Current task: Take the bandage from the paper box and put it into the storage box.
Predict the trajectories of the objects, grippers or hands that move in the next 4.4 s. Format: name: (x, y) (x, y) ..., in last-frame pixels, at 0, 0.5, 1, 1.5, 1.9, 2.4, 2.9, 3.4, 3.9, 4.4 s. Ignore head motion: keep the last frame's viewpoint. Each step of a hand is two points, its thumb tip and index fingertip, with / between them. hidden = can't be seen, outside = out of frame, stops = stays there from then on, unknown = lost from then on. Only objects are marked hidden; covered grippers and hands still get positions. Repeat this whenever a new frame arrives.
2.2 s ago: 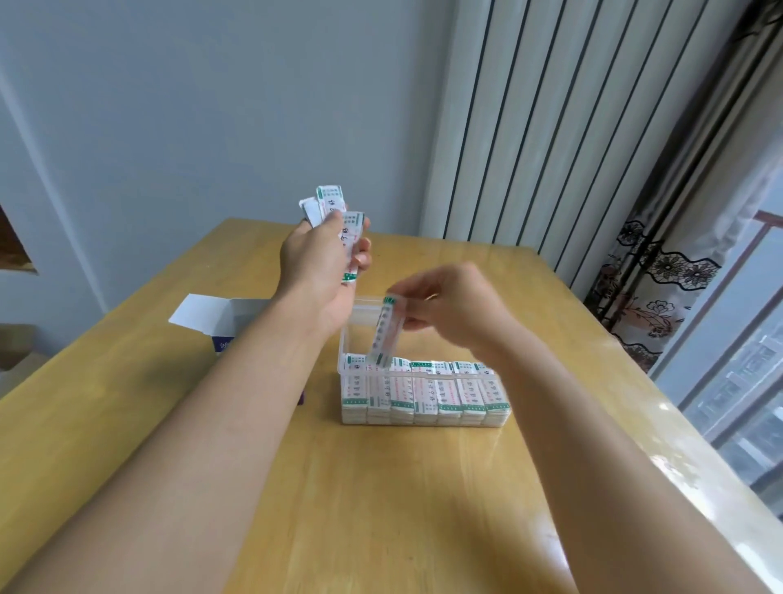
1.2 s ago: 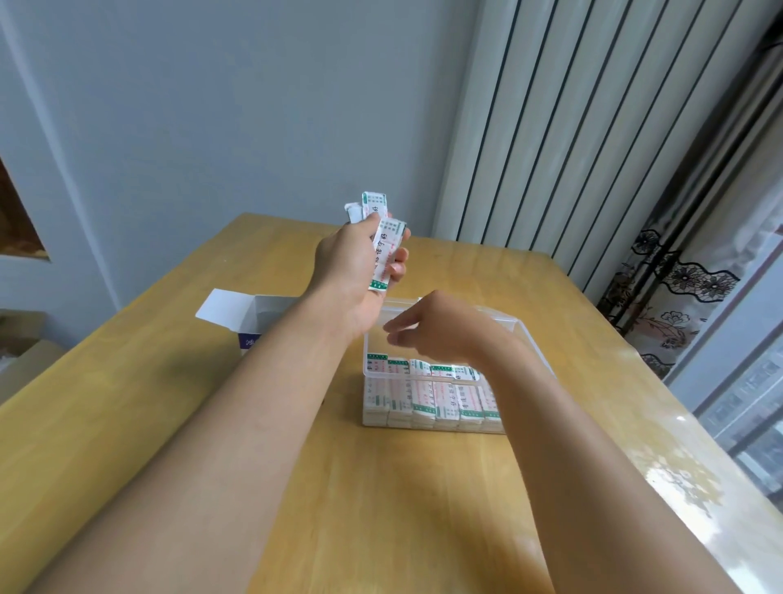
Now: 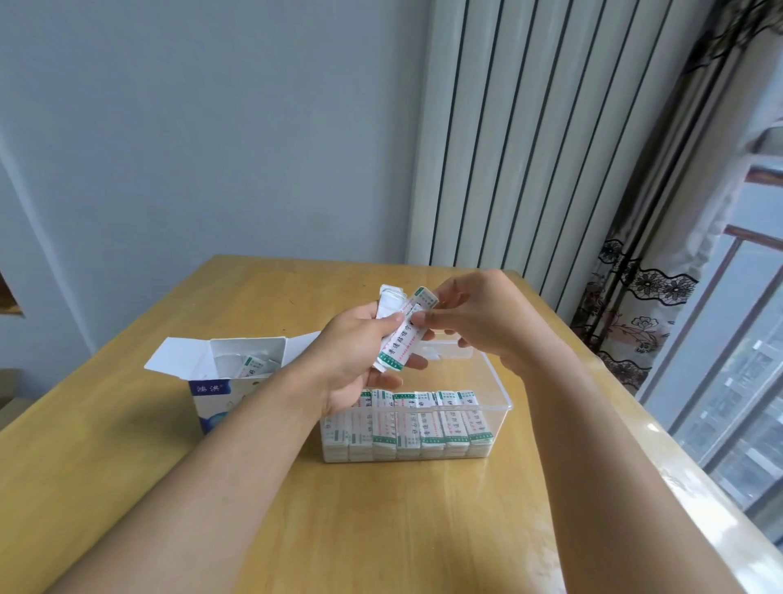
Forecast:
bunch of wrapped bandages: (391, 318) (384, 318) (368, 324) (379, 312) (390, 317) (390, 330) (390, 328) (398, 325) (398, 323) (395, 319)
green and white wrapped bandage: (406, 329) (417, 303) (395, 303) (427, 341) (427, 328) (429, 330) (441, 316) (430, 323) (424, 327) (413, 329)
left hand: (400, 314)/(418, 310) (405, 326)/(414, 312) (381, 301)/(400, 309) (405, 305)/(412, 307) (408, 297)/(425, 314) (394, 289)/(423, 325) (409, 309)/(410, 321) (413, 308)/(427, 318) (410, 307)/(433, 312) (403, 306)/(427, 316)
right hand: (410, 317)/(425, 314) (432, 290)/(436, 279) (408, 291)/(404, 289) (415, 315)/(421, 305) (421, 313)/(425, 285) (432, 305)/(446, 303) (445, 288)/(454, 285) (438, 296)/(447, 292) (429, 303)/(440, 301) (420, 301)/(424, 295)

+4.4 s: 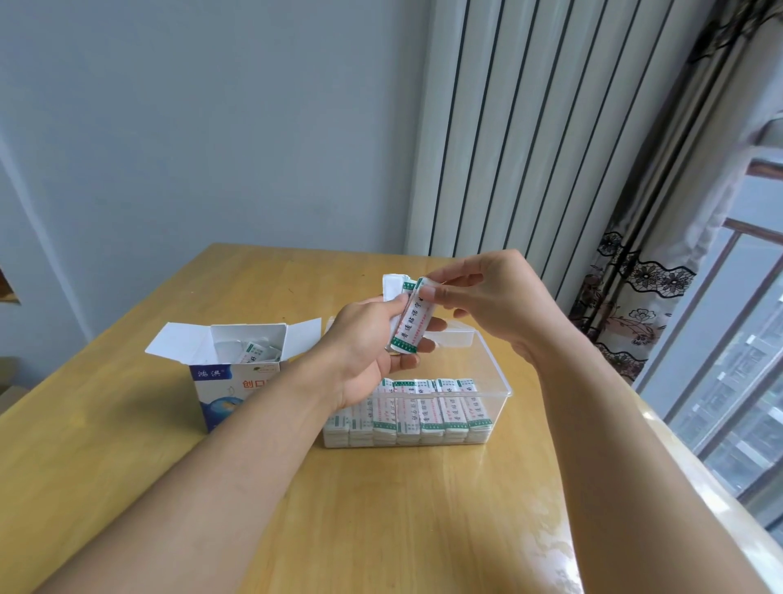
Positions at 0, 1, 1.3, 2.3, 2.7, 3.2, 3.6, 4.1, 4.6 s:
bunch of wrapped bandages: (396, 306) (398, 305) (391, 301) (326, 247) (326, 249) (328, 251) (329, 251) stops
green and white wrapped bandage: (414, 316) (414, 321) (414, 314) (367, 375) (363, 393) (362, 398) stops
left hand: (404, 294)/(428, 303) (409, 310)/(429, 319) (401, 308)/(420, 309) (331, 249)/(353, 248) (333, 251)/(354, 249) (336, 252)/(356, 251) stops
right hand: (422, 289)/(426, 283) (432, 299)/(426, 291) (431, 293)/(421, 285) (375, 354)/(373, 349) (373, 371)/(365, 359) (366, 365)/(359, 368) (369, 367)/(362, 373) (375, 370)/(361, 377) (365, 381)/(367, 376)

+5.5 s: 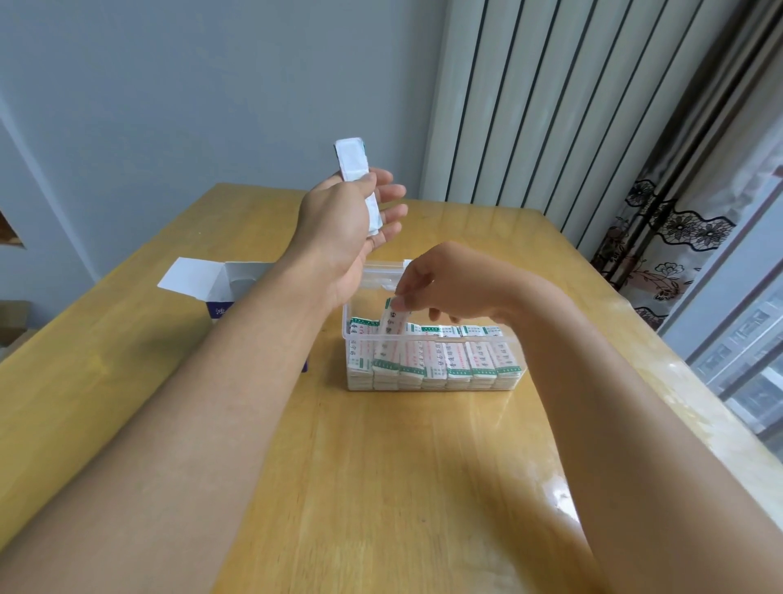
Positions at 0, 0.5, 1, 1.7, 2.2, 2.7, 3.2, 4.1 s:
bunch of wrapped bandages: (358, 185) (367, 191) (385, 205) (353, 181) (357, 182) (361, 185) (362, 185) (383, 203)
green and white wrapped bandage: (391, 333) (423, 319) (400, 237) (376, 194) (379, 196) (384, 200) (385, 201) (420, 233)
left hand: (366, 184)/(389, 183) (375, 187)/(397, 189) (391, 196)/(412, 217) (357, 174)/(380, 184) (362, 176)/(383, 186) (365, 178)/(384, 185) (368, 177)/(389, 188) (390, 198)/(406, 216)
right hand: (393, 304)/(398, 307) (425, 296)/(428, 293) (410, 204)/(419, 210) (406, 314)/(386, 323) (401, 310)/(380, 318) (403, 312)/(382, 323) (413, 217)/(407, 221) (439, 211)/(440, 208)

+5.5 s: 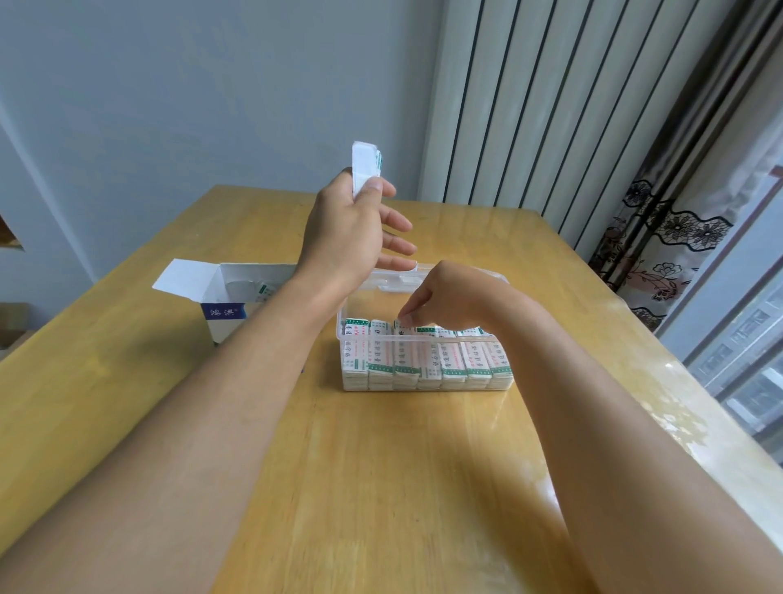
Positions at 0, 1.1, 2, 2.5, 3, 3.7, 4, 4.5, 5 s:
bunch of wrapped bandages: (366, 176) (403, 215) (391, 227) (408, 227) (405, 224) (399, 220) (370, 208) stops
green and white wrapped bandage: hidden hidden (417, 217) (430, 220) (432, 222) (418, 232) (450, 263) (432, 340) (430, 349)
left hand: (369, 179)/(389, 193) (420, 214)/(428, 225) (411, 224)/(430, 219) (418, 220)/(438, 214) (410, 215)/(432, 215) (401, 234)/(423, 228) (371, 212)/(395, 209) stops
right hand: (404, 318)/(397, 315) (438, 182)/(440, 180) (428, 216)/(422, 226) (435, 216)/(448, 188) (441, 209)/(443, 185) (439, 214)/(440, 205) (456, 239)/(458, 231) (433, 318)/(427, 307) (430, 320)/(423, 320)

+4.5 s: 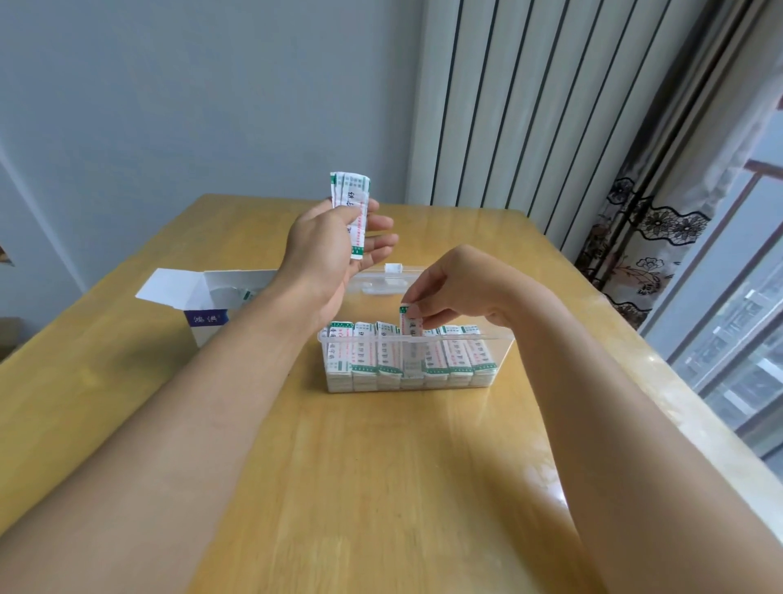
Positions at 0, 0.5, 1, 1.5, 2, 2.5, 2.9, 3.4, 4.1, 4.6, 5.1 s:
bunch of wrapped bandages: (350, 213) (352, 212) (354, 214) (387, 235) (393, 241) (399, 243) hidden hidden hidden hidden hidden
green and white wrapped bandage: hidden hidden hidden hidden (407, 246) (410, 247) (439, 261) (433, 337) (436, 348) stops
green and white wrapped bandage: hidden hidden hidden hidden hidden hidden (381, 234) (384, 227) (386, 228) (386, 229) (408, 257)
left hand: (350, 217)/(374, 211) (351, 213)/(375, 210) (353, 214)/(377, 210) (397, 228)/(410, 233) (398, 239)/(418, 242) (400, 236)/(422, 250) (376, 226)/(399, 244) (376, 216)/(402, 237) (378, 217)/(404, 239) (376, 225)/(403, 242) (402, 258)/(427, 272)
right hand: (415, 319)/(409, 308) (414, 320)/(407, 321) (409, 319)/(403, 321) (418, 202)/(423, 202) (416, 232)/(420, 212) (419, 234)/(425, 219) (447, 234)/(444, 229) (437, 315)/(426, 311) (447, 317)/(432, 318) (438, 318)/(427, 311) (422, 228)/(426, 227)

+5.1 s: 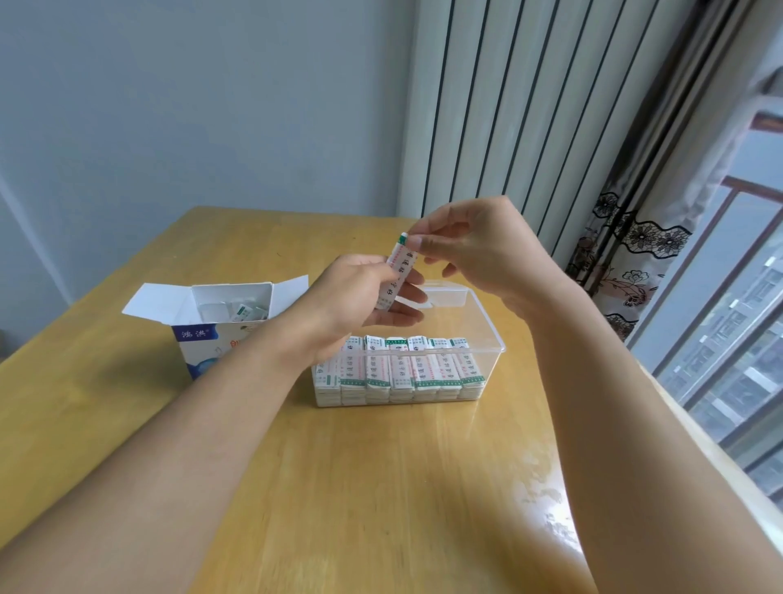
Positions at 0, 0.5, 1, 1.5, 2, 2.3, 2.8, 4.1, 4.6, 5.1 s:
white and blue paper box: (220, 327) (220, 327) (220, 327) (220, 327) (220, 327) (220, 327) (220, 327) (220, 327) (198, 329) (189, 331)
green and white wrapped bandage: (395, 272) (430, 339) (424, 358) (422, 358) (424, 361) (422, 364) (422, 364) hidden hidden hidden
left hand: (390, 272)/(415, 287) (373, 261)/(393, 252) (375, 264)/(395, 255) (379, 265)/(400, 262) (379, 268)/(401, 263) (378, 266)/(401, 262) (376, 264)/(400, 260) (231, 341)/(196, 218) (206, 352)/(167, 262) (166, 319)/(161, 304)
right hand: (409, 244)/(413, 243) (434, 311)/(423, 312) (421, 330)/(410, 329) (414, 327)/(414, 322) (422, 328)/(414, 323) (437, 321)/(407, 326) (433, 323)/(408, 327) (257, 285)/(232, 286) (240, 303)/(219, 286) (220, 338)/(213, 321)

